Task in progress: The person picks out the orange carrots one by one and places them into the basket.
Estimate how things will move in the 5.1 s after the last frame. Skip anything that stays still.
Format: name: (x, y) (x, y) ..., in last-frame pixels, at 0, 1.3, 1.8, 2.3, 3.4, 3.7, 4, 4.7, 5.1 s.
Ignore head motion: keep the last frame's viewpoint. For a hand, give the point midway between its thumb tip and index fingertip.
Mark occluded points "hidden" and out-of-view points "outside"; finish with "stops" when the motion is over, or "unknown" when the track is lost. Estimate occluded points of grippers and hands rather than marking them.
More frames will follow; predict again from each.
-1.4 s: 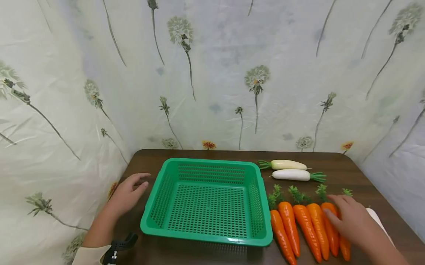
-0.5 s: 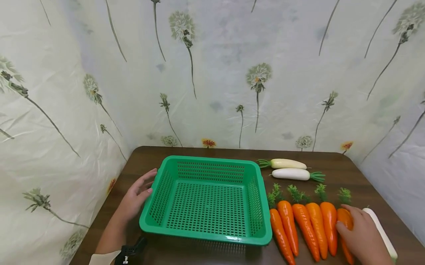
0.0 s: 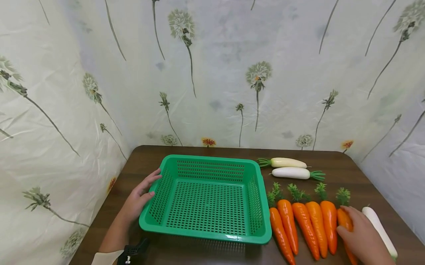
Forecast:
orange carrot with green top: (346, 230) (344, 225) (340, 221) (321, 218) (289, 212) (279, 207) (273, 205) (259, 200) (246, 196)
right hand: (343, 212) (344, 206) (341, 203) (323, 200) (290, 193) (282, 188) (277, 186) (264, 179) (252, 176)

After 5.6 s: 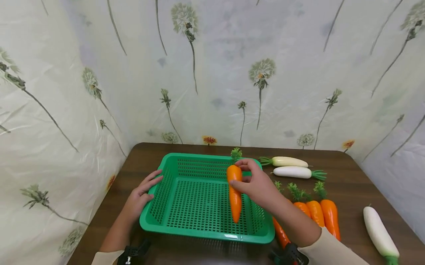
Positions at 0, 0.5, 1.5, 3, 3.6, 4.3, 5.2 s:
orange carrot with green top: (235, 191) (222, 184) (195, 183) (182, 194) (180, 203) stops
right hand: (240, 172) (227, 167) (201, 166) (190, 179) (191, 183) (191, 183) (193, 177)

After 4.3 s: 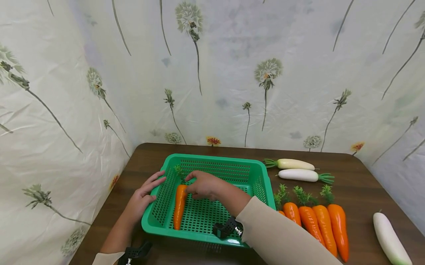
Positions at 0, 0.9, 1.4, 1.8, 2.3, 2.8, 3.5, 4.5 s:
right hand: (194, 185) (196, 179) (210, 166) (228, 165) (246, 171) (263, 171) (280, 175) (311, 189)

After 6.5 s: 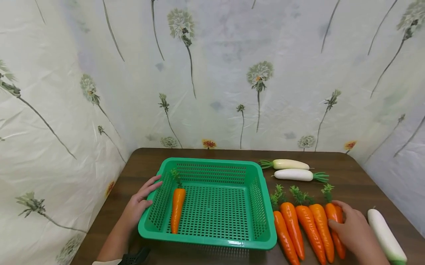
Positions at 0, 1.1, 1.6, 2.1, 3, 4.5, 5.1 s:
orange carrot with green top: (335, 227) (334, 220) (329, 214) (316, 211) (294, 207) (269, 202) (255, 195)
right hand: (335, 207) (337, 197) (332, 191) (321, 191) (300, 187) (276, 181) (262, 174)

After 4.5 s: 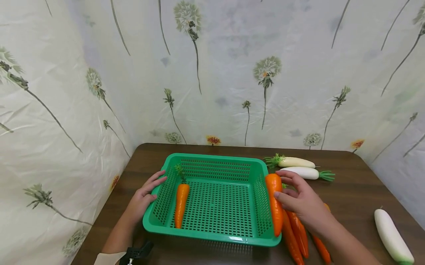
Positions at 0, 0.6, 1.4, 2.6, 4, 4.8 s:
orange carrot with green top: (275, 201) (261, 193) (239, 188) (211, 181) (197, 191) (192, 203)
right hand: (281, 179) (267, 172) (244, 168) (216, 164) (203, 175) (203, 182)

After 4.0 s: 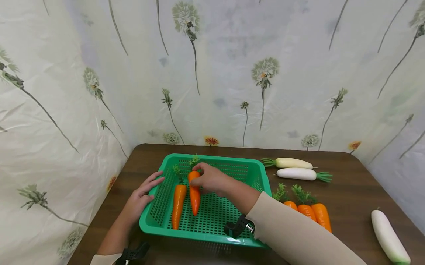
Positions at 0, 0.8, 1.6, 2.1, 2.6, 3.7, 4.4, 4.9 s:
orange carrot with green top: (195, 191) (189, 204) stops
right hand: (200, 175) (200, 183) (202, 183) (204, 177) (212, 176) (258, 174) (283, 176) (293, 182)

